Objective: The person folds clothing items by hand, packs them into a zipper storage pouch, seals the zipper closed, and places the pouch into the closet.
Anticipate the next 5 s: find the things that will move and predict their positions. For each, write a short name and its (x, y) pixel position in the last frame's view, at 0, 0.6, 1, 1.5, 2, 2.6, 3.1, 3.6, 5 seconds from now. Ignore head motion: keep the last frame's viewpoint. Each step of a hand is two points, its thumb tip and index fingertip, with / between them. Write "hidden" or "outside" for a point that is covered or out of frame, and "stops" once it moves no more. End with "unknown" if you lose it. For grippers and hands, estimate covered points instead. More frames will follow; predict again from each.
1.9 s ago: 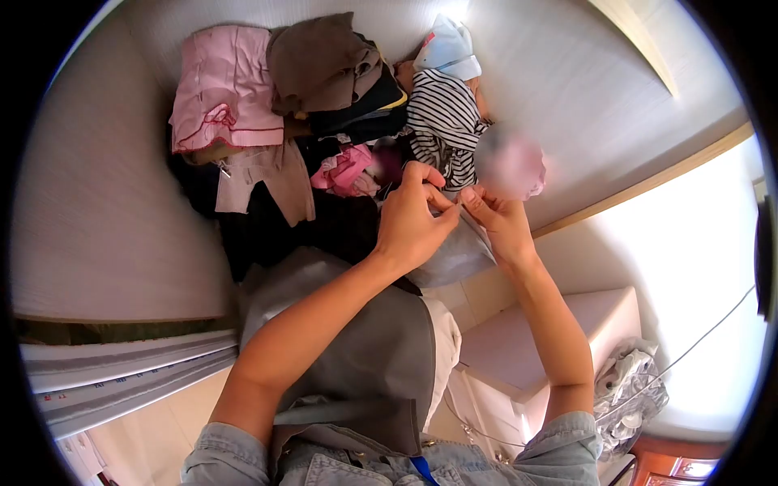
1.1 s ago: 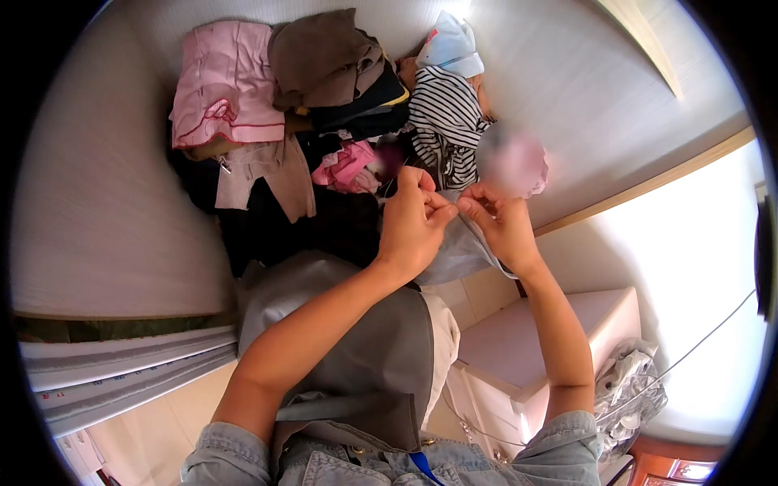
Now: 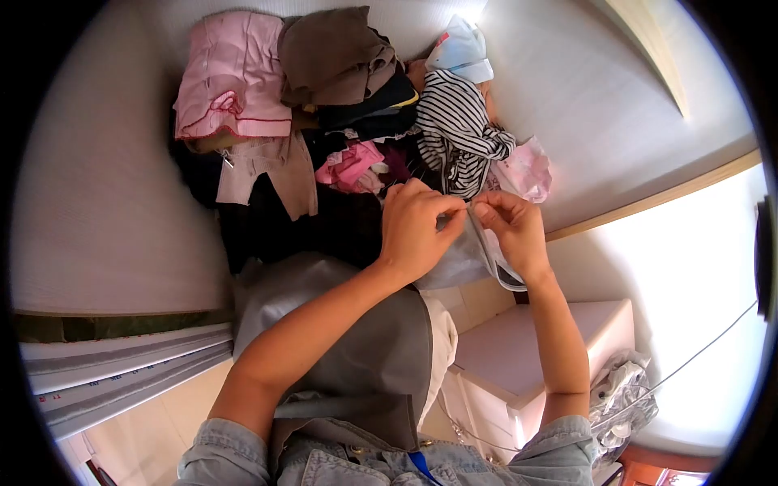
translucent gray zipper pouch: (459, 253) (459, 259) (459, 262) (461, 266) (451, 251) (446, 243) (451, 234) (441, 224) (442, 239)
left hand: (462, 216)/(458, 208) (459, 225)/(458, 218) (458, 225)/(455, 217) (459, 228)/(457, 221) (440, 198)/(437, 194) (430, 176)/(422, 174) (410, 153)/(403, 150) (372, 146)/(369, 147) (330, 227)/(327, 231)
right hand: (476, 206)/(473, 205) (472, 206)/(467, 208) (472, 206)/(466, 209) (471, 221)/(470, 218) (468, 226)/(472, 222) (473, 218)/(478, 214) (506, 218)/(510, 212) (536, 229)/(537, 223) (538, 233)/(537, 222)

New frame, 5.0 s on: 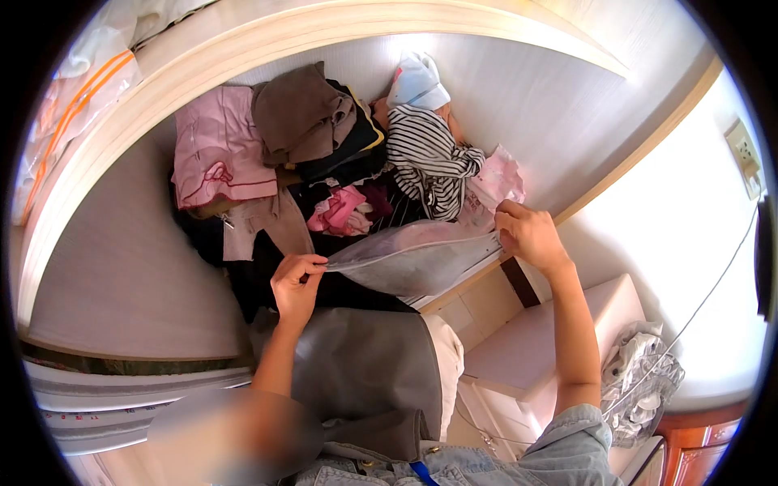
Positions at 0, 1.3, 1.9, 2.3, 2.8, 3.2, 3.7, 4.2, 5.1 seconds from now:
translucent gray zipper pouch: (419, 259) (436, 265) (437, 269) (437, 270) (436, 271) stops
left hand: (322, 267)/(320, 270) (423, 245)/(418, 238) (430, 258)/(414, 247) (433, 259)/(408, 248) (435, 260)/(411, 244) (434, 261)/(413, 243) (433, 262)/(411, 245) stops
right hand: (509, 234)/(504, 225) (443, 232)/(439, 224) (434, 244)/(433, 243) (433, 244)/(431, 246) (432, 245)/(430, 246) (433, 247)/(430, 248) (434, 247)/(430, 249) (431, 248)/(428, 249) (436, 257)/(433, 254)

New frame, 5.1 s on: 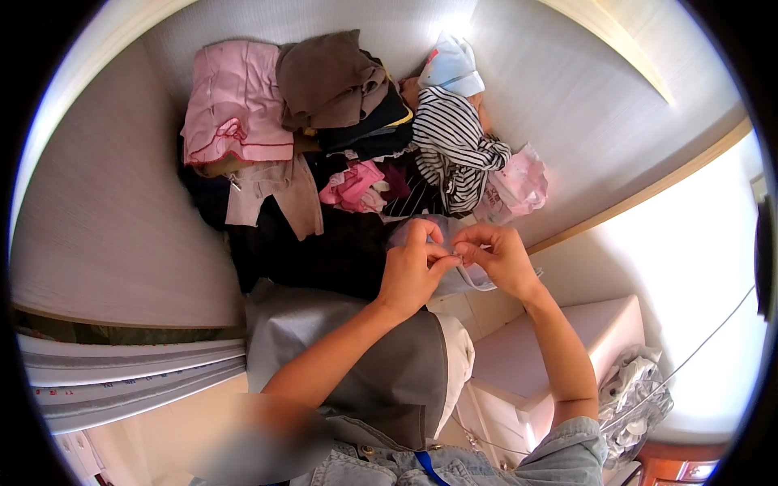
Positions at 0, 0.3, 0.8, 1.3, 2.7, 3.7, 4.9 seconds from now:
translucent gray zipper pouch: (451, 267) (451, 268) (448, 267) (447, 268) (448, 265) (438, 256) (433, 256)
left hand: (455, 258)/(432, 238) (457, 260)/(430, 242) (452, 255)/(421, 243) (454, 257)/(427, 238) (438, 250)/(432, 249) (422, 233)/(416, 230) (408, 214)/(403, 214)
right hand: (458, 248)/(455, 245) (458, 249)/(456, 247) (458, 239)/(452, 240) (455, 243)/(451, 243) (452, 252)/(455, 245) (469, 246)/(471, 238) (453, 241)/(456, 234)

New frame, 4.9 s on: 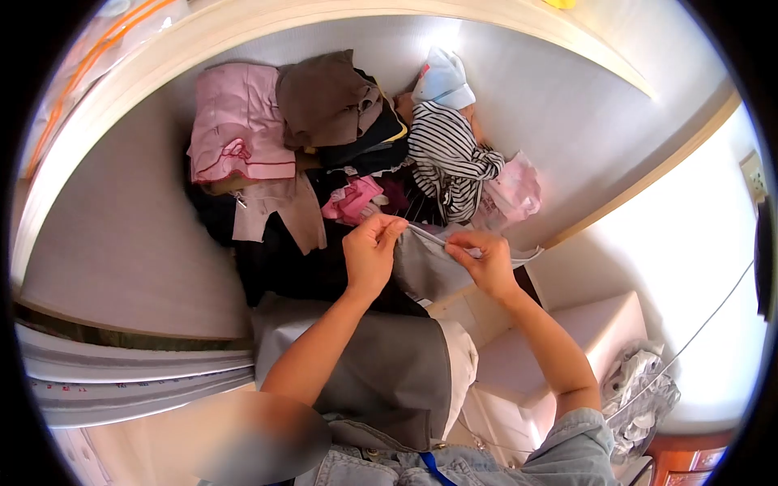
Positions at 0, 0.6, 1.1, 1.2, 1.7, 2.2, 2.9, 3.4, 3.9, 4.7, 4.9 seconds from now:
left hand: (405, 224)/(400, 224) (437, 250)/(431, 238) (442, 247)/(439, 238) (442, 247)/(439, 240) (439, 248)/(433, 242) (432, 238)/(427, 233) (428, 238)/(422, 229) (450, 243)/(447, 240) (439, 238)/(435, 237) (441, 244)/(440, 226) (447, 247)/(444, 239)
right hand: (449, 248)/(451, 241) (454, 251)/(456, 241) (460, 246)/(467, 244) (460, 246)/(467, 243) (455, 253)/(458, 243) (456, 246)/(460, 240) (467, 248)/(472, 245) (463, 249)/(470, 243) (466, 249)/(472, 244) (489, 242)/(494, 234) (489, 245)/(494, 234)

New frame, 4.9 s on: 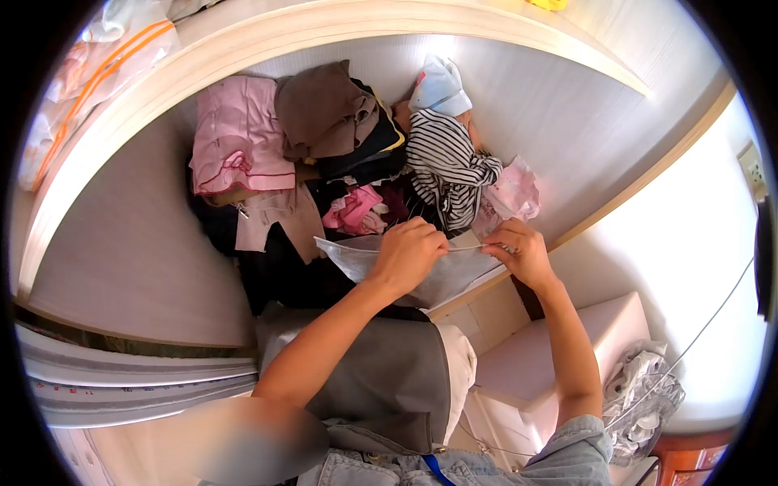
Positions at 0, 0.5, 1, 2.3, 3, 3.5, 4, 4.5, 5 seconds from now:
translucent gray zipper pouch: (428, 270) (428, 270) (430, 270) (425, 264) (431, 266) (431, 266) (466, 281) stops
left hand: (444, 255)/(441, 246) (438, 253)/(435, 246) (437, 254)/(433, 247) (414, 249)/(410, 245) (413, 251)/(406, 229) (384, 230)/(384, 227) (475, 260)/(466, 260) (471, 256)/(466, 255) (474, 265)/(462, 265)
right hand: (486, 251)/(490, 240) (483, 254)/(483, 244) (479, 255)/(483, 246) (555, 209)/(555, 207) (491, 246)/(494, 238) (499, 236)/(501, 230) (470, 241)/(464, 242) (478, 242)/(472, 241) (472, 245)/(467, 245)

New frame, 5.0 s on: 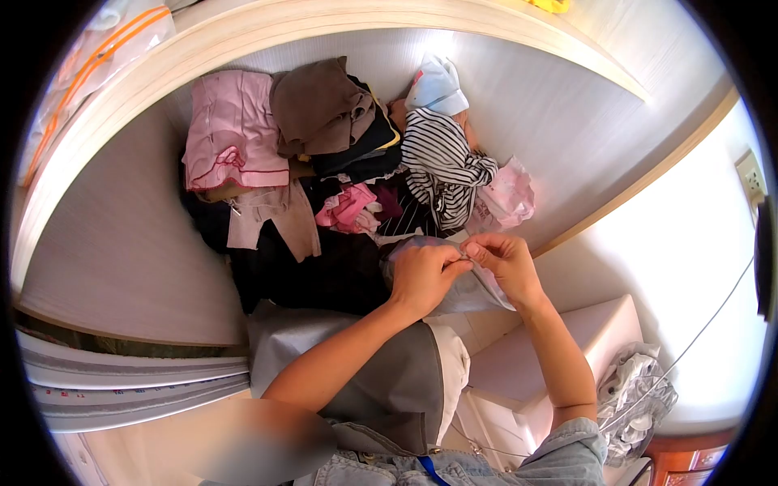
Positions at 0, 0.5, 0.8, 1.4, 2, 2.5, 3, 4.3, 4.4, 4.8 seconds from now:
translucent gray zipper pouch: (458, 282) (458, 284) (457, 285) (459, 287) (453, 285) (455, 284) (441, 277) stops
left hand: (469, 265)/(456, 266) (469, 267)/(455, 271) (469, 269)/(454, 270) (466, 271)/(454, 271) (451, 255)/(442, 254) (451, 258)/(446, 252) (434, 229)/(431, 223) (444, 257)/(438, 252) (445, 258)/(438, 254) (440, 252)/(433, 248)
right hand: (468, 246)/(462, 246) (465, 249)/(461, 249) (469, 247)/(461, 251) (464, 255)/(462, 253) (458, 256)/(460, 250) stops

